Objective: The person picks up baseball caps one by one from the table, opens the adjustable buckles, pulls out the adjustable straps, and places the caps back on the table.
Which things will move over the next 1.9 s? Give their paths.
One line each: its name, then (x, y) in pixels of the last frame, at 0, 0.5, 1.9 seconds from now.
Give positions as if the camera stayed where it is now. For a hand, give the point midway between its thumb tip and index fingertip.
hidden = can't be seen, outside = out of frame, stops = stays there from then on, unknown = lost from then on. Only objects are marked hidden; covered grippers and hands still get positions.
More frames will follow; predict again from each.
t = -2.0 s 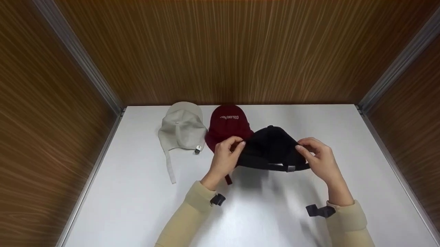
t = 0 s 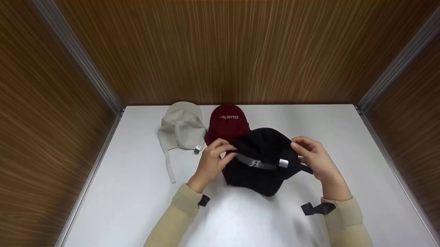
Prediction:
black baseball cap with white R logo: (262, 161) (250, 188) (246, 183)
left hand: (240, 150) (237, 151) (229, 154)
right hand: (293, 143) (289, 144) (279, 157)

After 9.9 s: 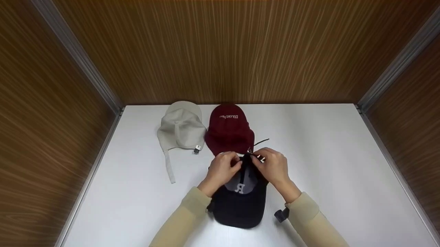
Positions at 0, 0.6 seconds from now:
left hand: (244, 160) (235, 157)

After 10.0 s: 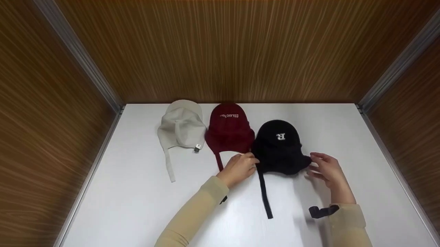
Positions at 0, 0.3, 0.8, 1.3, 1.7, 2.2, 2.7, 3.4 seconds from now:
black baseball cap with white R logo: (279, 148) (279, 149) (279, 150) (279, 145) (280, 139) (278, 134) stops
left hand: (260, 162) (263, 171) (269, 164) (275, 160) (279, 158) (280, 156) (281, 155) (261, 149)
right hand: (315, 153) (313, 153) (301, 152) (301, 147) (303, 139) (302, 133) (302, 130) (303, 134)

